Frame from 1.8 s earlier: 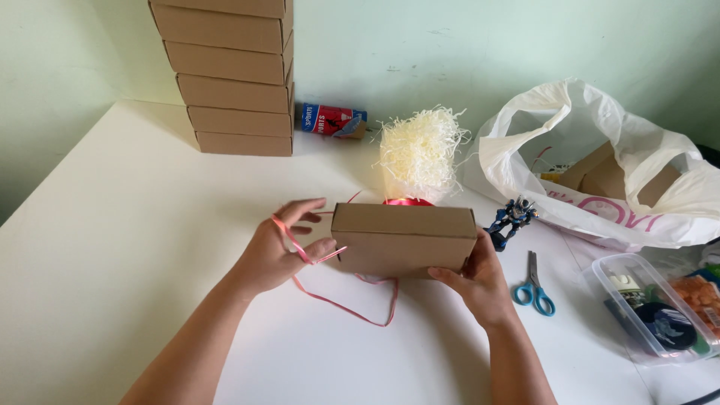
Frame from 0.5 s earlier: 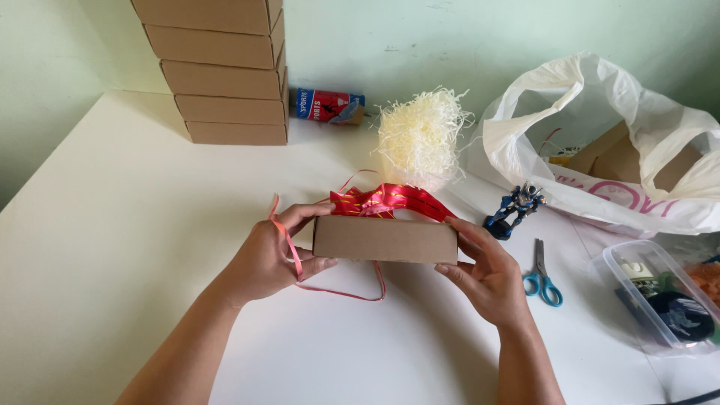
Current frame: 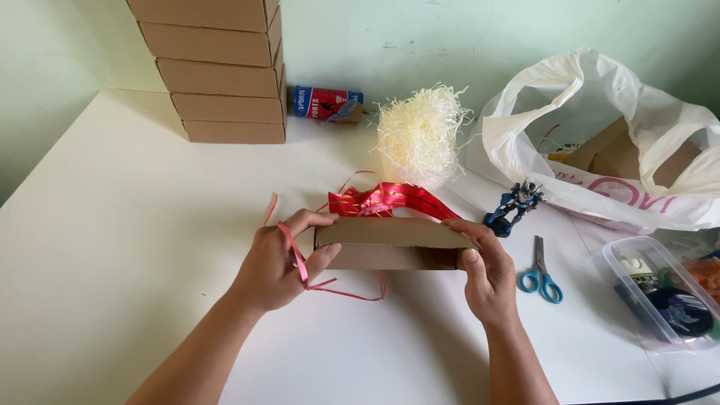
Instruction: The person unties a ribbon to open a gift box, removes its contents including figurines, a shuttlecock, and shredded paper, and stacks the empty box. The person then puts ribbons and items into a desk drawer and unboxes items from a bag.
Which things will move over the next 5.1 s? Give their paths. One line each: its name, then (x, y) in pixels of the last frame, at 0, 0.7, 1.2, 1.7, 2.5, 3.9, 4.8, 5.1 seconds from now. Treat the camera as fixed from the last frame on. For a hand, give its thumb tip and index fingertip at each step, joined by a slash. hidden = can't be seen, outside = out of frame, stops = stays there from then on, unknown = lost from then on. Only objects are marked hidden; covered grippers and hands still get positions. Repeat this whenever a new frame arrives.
brown cardboard gift box: (391, 243) (368, 231) (347, 224) (330, 204) stops
thin pink ribbon: (298, 259) (280, 190) (268, 210) (255, 217) (253, 207) stops
gold robot figurine: hidden (358, 229) (358, 229) (358, 229) (349, 218) (351, 197) (361, 211) (359, 208)
left hand: (334, 251)/(327, 225) (298, 157)/(298, 189) (248, 128)/(254, 154) (225, 218)/(248, 207) (333, 220)/(327, 212) (360, 220)/(357, 213) (355, 225)/(360, 204) (354, 222)/(356, 203)
right hand: (467, 247)/(453, 226) (421, 276)/(422, 250) (417, 278)/(423, 267) (410, 260)/(417, 235) (375, 223)/(373, 207) (363, 229)/(371, 217) (380, 241)/(373, 229) (380, 244)/(377, 236)

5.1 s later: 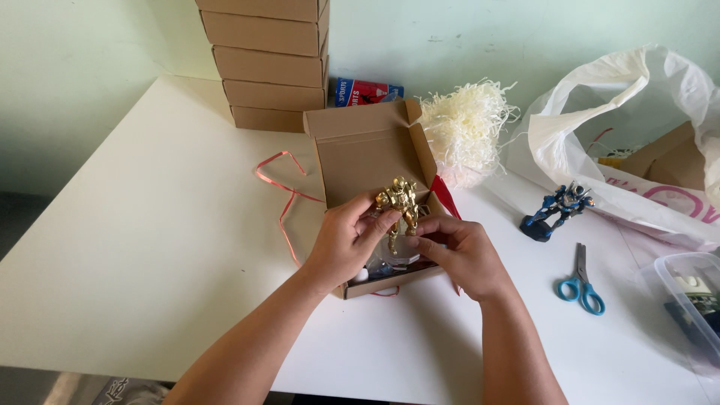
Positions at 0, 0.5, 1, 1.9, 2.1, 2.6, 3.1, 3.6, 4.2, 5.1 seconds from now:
gold robot figurine: (401, 202) (397, 199) (415, 182) (412, 177) (415, 179) (411, 194) (409, 202) (463, 184) (580, 246) (606, 251)
left hand: (395, 216)/(397, 198) (397, 213)/(394, 200) (411, 238)/(400, 227) (400, 224)/(395, 218) (399, 223)/(394, 218) (397, 231)/(395, 226) (396, 232)/(395, 227) (448, 236)/(446, 230) (550, 274)/(547, 260) (563, 315)/(558, 283)
right hand: (416, 241)/(413, 234) (419, 242)/(410, 235) (425, 228)/(419, 227) (420, 225)/(416, 222) (421, 228)/(415, 227) (422, 234)/(420, 234) (419, 237)/(418, 237) (480, 252)/(471, 231) (567, 277)/(574, 270) (585, 272)/(596, 268)

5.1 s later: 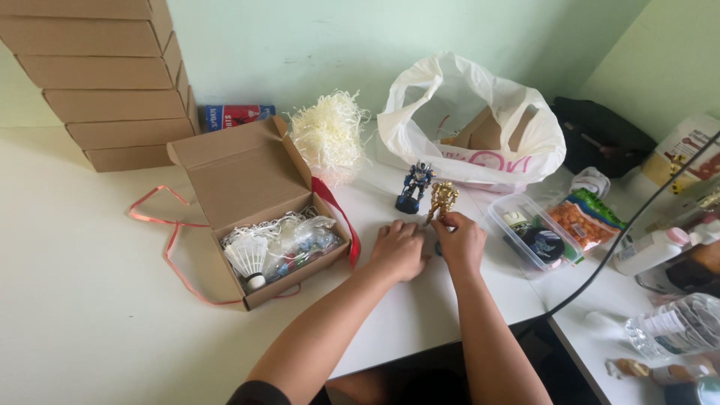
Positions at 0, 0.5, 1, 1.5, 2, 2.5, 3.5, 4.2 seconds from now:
white shuttlecock: (249, 260) (249, 260) (255, 272) (251, 229) (258, 217) (286, 227) (381, 256) (357, 256)
clear bag of colorful small items: (302, 244) (302, 244) (270, 242) (297, 212) (375, 217) (359, 219) (369, 221) (369, 221)
cream shredded paper filler: (273, 227) (273, 227) (273, 227) (273, 227) (273, 227) (273, 227) (263, 236) (235, 228)
left hand: (427, 259)/(420, 236) (328, 254)/(327, 239) (247, 242)/(238, 237) (241, 217)/(237, 202) (258, 224)/(255, 216) (284, 233)/(278, 223) (267, 257)/(241, 224) (216, 244)/(224, 228)
right hand: (434, 221)/(442, 216) (409, 248)/(421, 224) (278, 242)/(271, 214) (319, 200)/(319, 188) (392, 206)/(397, 201) (354, 237)/(359, 214) (366, 261)/(383, 238) (236, 266)/(239, 212)

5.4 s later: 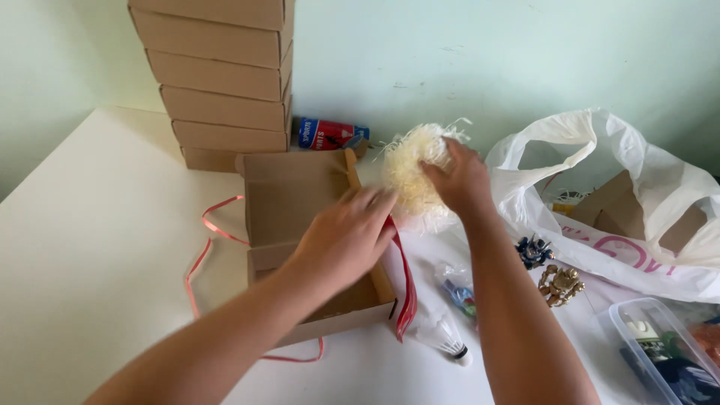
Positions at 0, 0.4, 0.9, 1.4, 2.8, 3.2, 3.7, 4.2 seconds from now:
brown cardboard gift box: (309, 247) (309, 247) (309, 247) (309, 247) (314, 246) (325, 265) (331, 313) (339, 313)
left hand: (391, 231)/(390, 193) (402, 175)/(402, 176) (394, 193)/(397, 196) (400, 194)/(401, 196) (261, 195)/(250, 223) (269, 274)/(276, 232) (256, 315)/(284, 261) (264, 311)/(289, 265)
right hand: (423, 164)/(446, 138) (411, 184)/(424, 170) (400, 199)/(404, 179) (427, 200)/(429, 179) (370, 239)/(377, 224) (388, 257)/(392, 235) (404, 303)/(389, 258) (411, 333)/(389, 268)

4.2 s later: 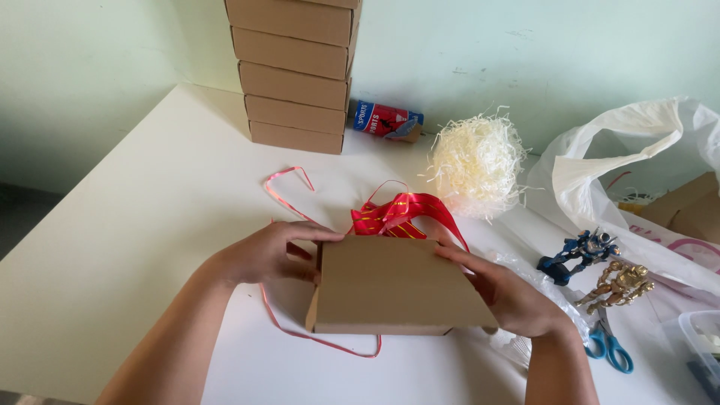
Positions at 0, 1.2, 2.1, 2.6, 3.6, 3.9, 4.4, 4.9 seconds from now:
brown cardboard gift box: (391, 285) (398, 252) (397, 257) (389, 246) (375, 255) (371, 256) (366, 215) outside
left hand: (321, 278)/(344, 240) (319, 228)/(335, 243) (357, 332)/(374, 234) (347, 256)/(352, 216) (322, 264)/(336, 222) (321, 267)/(337, 235) (316, 227)/(323, 169) outside
right hand: (456, 317)/(437, 254) (452, 267)/(454, 233) (465, 238)/(464, 230) (462, 248)/(467, 245) (441, 270)/(444, 223) (443, 265)/(441, 243) (439, 238)/(439, 207) outside

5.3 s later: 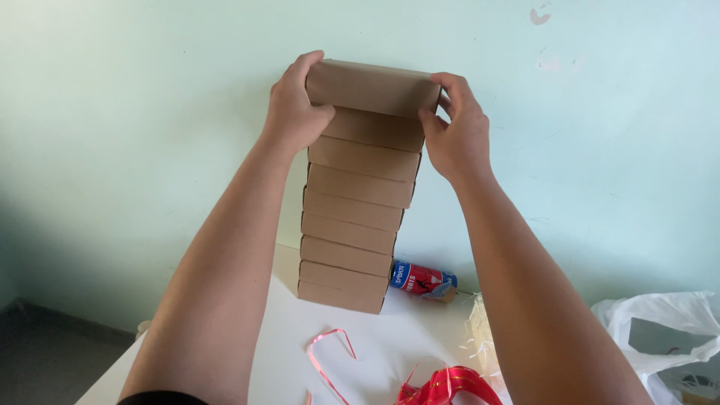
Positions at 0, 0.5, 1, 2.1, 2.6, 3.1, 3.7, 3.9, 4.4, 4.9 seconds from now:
red ribbon bow with gold stripes: (444, 387) (444, 387) (444, 387) outside outside outside outside hidden outside outside
thin pink ribbon: (318, 366) (318, 366) (318, 366) (318, 366) outside outside outside outside outside outside
left hand: (325, 107)/(321, 55) (333, 100)/(303, 54) (342, 107)/(336, 102) outside outside outside unknown
right hand: (427, 112)/(434, 79) (435, 145)/(428, 75) (527, 207)/(542, 128) outside outside outside outside unknown

